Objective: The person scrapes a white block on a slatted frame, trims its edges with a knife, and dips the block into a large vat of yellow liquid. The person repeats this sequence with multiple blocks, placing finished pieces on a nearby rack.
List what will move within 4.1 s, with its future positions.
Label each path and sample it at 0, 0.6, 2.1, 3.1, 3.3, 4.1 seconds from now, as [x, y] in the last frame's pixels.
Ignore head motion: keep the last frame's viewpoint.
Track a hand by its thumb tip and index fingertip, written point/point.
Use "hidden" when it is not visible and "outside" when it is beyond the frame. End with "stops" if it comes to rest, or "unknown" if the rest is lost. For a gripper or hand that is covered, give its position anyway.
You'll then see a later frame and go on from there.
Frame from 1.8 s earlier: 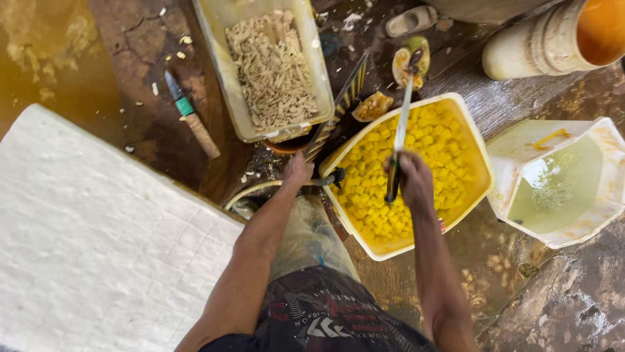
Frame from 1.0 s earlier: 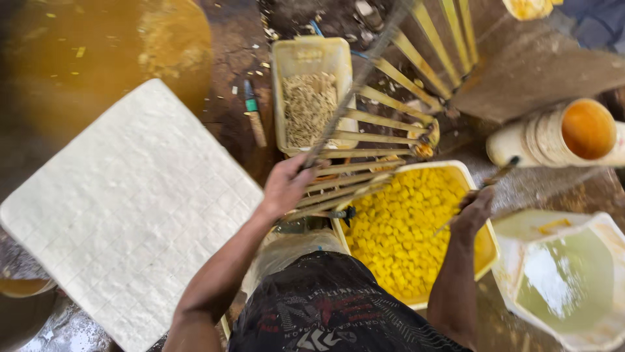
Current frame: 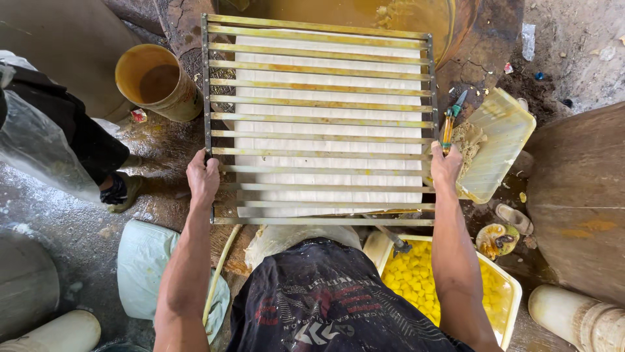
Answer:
slatted metal cutting frame: [320, 121] [318, 118] [318, 140] [316, 149] stops
knife with dark green and yellow handle: [448, 137] [444, 137] [474, 127] [327, 204] [408, 201] [285, 185]
left hand: [210, 160]/[215, 155] [215, 156]/[217, 147] [217, 211]/[223, 209] [376, 213]/[369, 208] stops
right hand: [434, 141]/[438, 147] [430, 135]/[437, 140] [458, 121]/[465, 117] [314, 215]/[309, 208] [391, 208]/[389, 203] [282, 197]/[283, 197]

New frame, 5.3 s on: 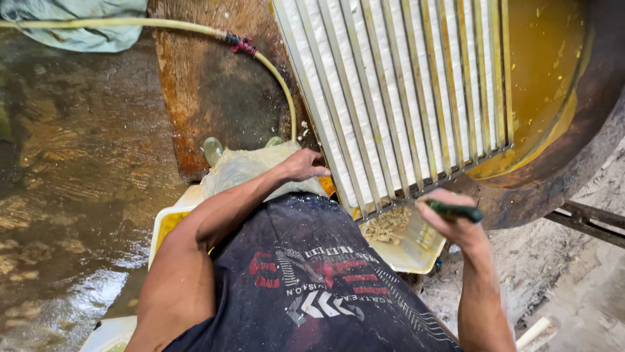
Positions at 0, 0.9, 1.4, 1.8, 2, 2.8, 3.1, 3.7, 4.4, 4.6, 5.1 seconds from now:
knife with dark green and yellow handle: [435, 206] [457, 128] [457, 185] [454, 86] [453, 57] [478, 80] [515, 140] [515, 157] [523, 90] [543, 137] [536, 24]
left hand: [331, 174]/[324, 159] [327, 174]/[320, 161] [326, 175]/[324, 164] [323, 174]/[321, 163] [323, 174]/[319, 165] [322, 174]/[321, 165] [323, 174]/[323, 165] [321, 176]/[320, 168] stops
right hand: [418, 200]/[417, 203] [426, 102]/[430, 117] [440, 164]/[446, 172] unknown

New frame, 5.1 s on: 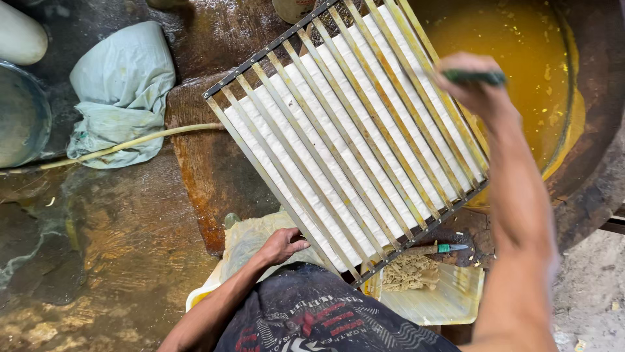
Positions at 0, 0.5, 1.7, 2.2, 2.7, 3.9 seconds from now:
slatted metal cutting frame: [352, 140] [352, 140] [366, 133] [422, 140] [447, 169] [367, 141]
knife with dark green and yellow handle: [457, 75] [481, 40] [427, 252] [457, 317] hidden [382, 258]
left hand: [308, 245]/[308, 236] [308, 246]/[308, 235] [239, 63]/[230, 57] outside unknown
right hand: [434, 76]/[437, 79] [457, 54]/[458, 46] [421, 242]/[421, 254] [464, 297]/[449, 293] outside [380, 253]/[386, 257]

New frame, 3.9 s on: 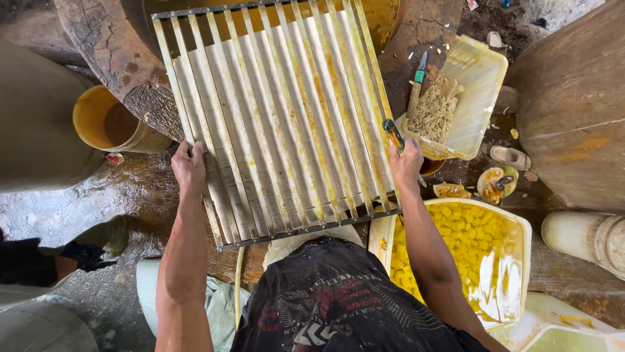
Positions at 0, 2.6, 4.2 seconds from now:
knife with dark green and yellow handle: [397, 142] [375, 43] [333, 48]
left hand: [198, 142]/[201, 151] [217, 161]/[200, 147] [244, 223]/[225, 207]
right hand: [393, 142]/[398, 138] [347, 46]/[348, 45] [305, 40]/[316, 47]

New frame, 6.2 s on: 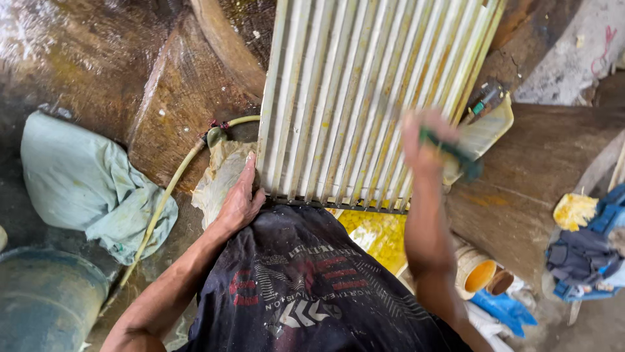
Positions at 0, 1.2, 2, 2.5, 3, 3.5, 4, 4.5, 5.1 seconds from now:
slatted metal cutting frame: [366, 88] [366, 88] [366, 88] [366, 88] [366, 88] [349, 103] [400, 115] [493, 197] [478, 181]
knife with dark green and yellow handle: [435, 142] [370, 162] [337, 210] outside [291, 210] [411, 183] [425, 209] [386, 262] [409, 219]
left hand: [260, 193]/[250, 155] [267, 191]/[258, 156] [269, 192]/[262, 154] [270, 190]/[261, 153] [266, 186]/[255, 149] [240, 149]/[237, 146] [247, 140]/[242, 142] [508, 153]/[508, 148] [515, 198]/[500, 187]
right hand: [407, 116]/[411, 126] [344, 136]/[350, 140] [308, 184]/[317, 196] outside [264, 207]/[280, 212] [416, 190]/[422, 190] [438, 220]/[435, 216] [416, 260]/[415, 255] [429, 208]/[428, 210]

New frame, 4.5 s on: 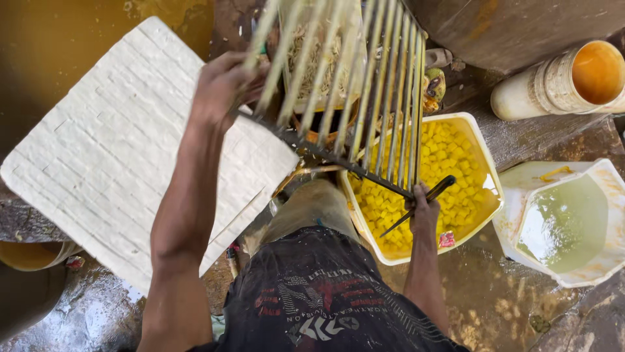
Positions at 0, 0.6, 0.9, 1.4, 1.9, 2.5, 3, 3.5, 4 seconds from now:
slatted metal cutting frame: [342, 83] [376, 61] [362, 27] stops
knife with dark green and yellow handle: [420, 204] [403, 144] [382, 133] [310, 81] stops
small white tofu trimmings: hidden hidden hidden hidden [289, 172] [293, 189] [283, 205] [344, 139] [339, 65]
left hand: [252, 70]/[257, 61] [391, 39]/[382, 44] [341, 143]/[334, 139] [290, 228]/[293, 219] [285, 200]/[292, 185] [278, 189]/[287, 172] [262, 208]/[267, 196] [343, 133]/[342, 131] [301, 207]/[300, 196]
right hand: [417, 184]/[416, 179] [388, 124]/[385, 129] [377, 91]/[379, 98] [304, 101]/[295, 98] [297, 177]/[287, 177] [292, 194]/[284, 193] [292, 202]/[289, 200] [346, 127]/[330, 137] [354, 59]/[349, 75]

